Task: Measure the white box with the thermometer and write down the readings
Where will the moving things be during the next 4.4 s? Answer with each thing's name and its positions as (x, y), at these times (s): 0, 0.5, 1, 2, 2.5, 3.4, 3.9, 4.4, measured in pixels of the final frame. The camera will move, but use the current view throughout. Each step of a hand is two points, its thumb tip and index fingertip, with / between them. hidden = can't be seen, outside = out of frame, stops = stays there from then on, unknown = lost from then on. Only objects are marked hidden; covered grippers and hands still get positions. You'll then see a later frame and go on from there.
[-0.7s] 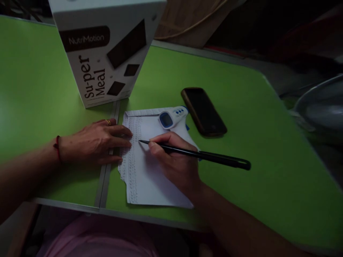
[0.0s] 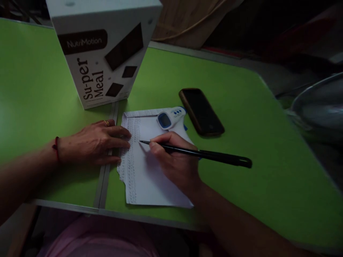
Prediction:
white Super Meal box: (105, 56) (105, 56) (105, 56) (105, 56) (105, 56) (105, 56) (97, 42) (145, 92)
black pen: (195, 153) (194, 152) (193, 152) (197, 153) (192, 154) (155, 158) stops
left hand: (121, 158)/(129, 149) (121, 159)/(129, 149) (121, 158)/(129, 148) (121, 158)/(129, 148) (121, 158)/(129, 149) (48, 56)/(35, 32) (92, 89)/(82, 71) (120, 123)/(114, 101)
right hand: (152, 142)/(152, 147) (151, 142)/(151, 146) (151, 142)/(151, 146) (153, 142)/(153, 147) (149, 144)/(149, 148) (168, 134)/(157, 125) (158, 132)/(170, 133) unknown

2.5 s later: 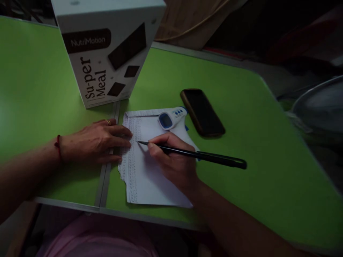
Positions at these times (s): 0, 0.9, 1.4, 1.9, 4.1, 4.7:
white Super Meal box: (108, 56) (108, 56) (100, 42) (146, 92) (154, 96) (146, 92)
white and blue infrared thermometer: (177, 125) (177, 125) (172, 124) hidden hidden (209, 153)
black pen: (192, 154) (156, 158) stops
left hand: (122, 158)/(130, 149) (52, 54)/(39, 30) (94, 88)/(84, 70) (122, 122)/(115, 100) (122, 130)/(121, 107) (120, 122)/(113, 101)
right hand: (150, 144)/(150, 147) (169, 134)/(158, 125) (158, 132)/(171, 133) unknown

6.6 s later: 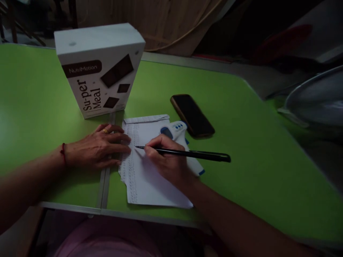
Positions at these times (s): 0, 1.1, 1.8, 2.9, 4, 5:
black pen: (183, 153) (181, 153) (182, 153) (183, 152) (193, 150) (176, 200)
left hand: (121, 163)/(131, 153) (120, 166)/(130, 154) (120, 167)/(130, 153) (119, 168)/(130, 153) (120, 166)/(129, 152) outside/(164, 223)
right hand: (146, 147)/(149, 152) (146, 147)/(148, 152) (146, 147)/(150, 153) (148, 146)/(152, 152) (153, 142)/(154, 148) (131, 199)/(141, 195)

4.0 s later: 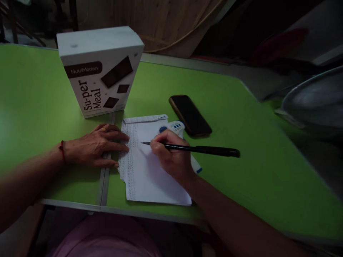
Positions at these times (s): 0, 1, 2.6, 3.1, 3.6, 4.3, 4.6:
white Super Meal box: (101, 74) (101, 74) (101, 74) (98, 78) (130, 93) (141, 113) (142, 113)
white and blue infrared thermometer: (177, 133) (177, 133) (177, 133) (171, 136) (182, 129) (189, 135) (175, 133)
black pen: (190, 148) (173, 195) (163, 161) (157, 161) stops
left hand: (120, 165)/(128, 151) (137, 251)/(162, 219) (99, 108)/(88, 111) (96, 109)/(84, 92) (113, 121)/(110, 110) (124, 139)/(119, 119) (123, 140)/(121, 119)
right hand: (152, 141)/(154, 147) (131, 195)/(140, 191) (154, 144)/(143, 141) (157, 141)/(168, 128) (171, 130)/(183, 134) (171, 150)/(158, 156) (155, 150)/(156, 155)

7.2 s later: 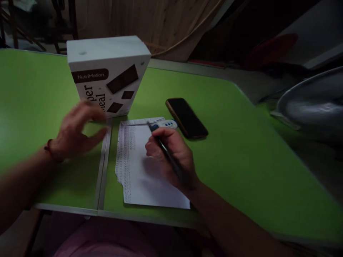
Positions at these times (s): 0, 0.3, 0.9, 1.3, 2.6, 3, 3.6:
black pen: (169, 156) (183, 156) (178, 157) (174, 159) (176, 158) (176, 159) (178, 156)
right hand: (147, 143)/(146, 135) (150, 143)/(143, 140) (142, 150)/(142, 150) (140, 151)/(139, 152) (142, 150)/(142, 153) stops

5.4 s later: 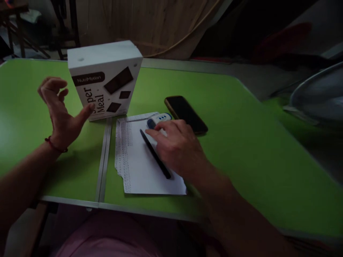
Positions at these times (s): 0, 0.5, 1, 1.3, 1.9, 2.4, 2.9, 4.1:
white Super Meal box: (105, 83) (108, 76) (137, 103) (138, 103) (138, 103) (139, 104) (144, 106) (120, 84)
white and blue infrared thermometer: (162, 121) (167, 130) (221, 111) hidden (179, 120) (184, 122) hidden (172, 143)
left hand: (94, 108)/(69, 80) (103, 110)/(95, 97) (119, 130)/(116, 117) (119, 129)/(118, 115) (120, 130)/(120, 116) (120, 132)/(119, 119) (121, 135)/(121, 116) (109, 115)/(101, 103)
right hand: (159, 136)/(146, 131) (155, 137)/(165, 139) (194, 127)/(176, 124) (167, 141)/(156, 141) (164, 135)/(160, 144) (169, 134)/(159, 142) (337, 127)/(262, 94) (156, 142)/(164, 145)

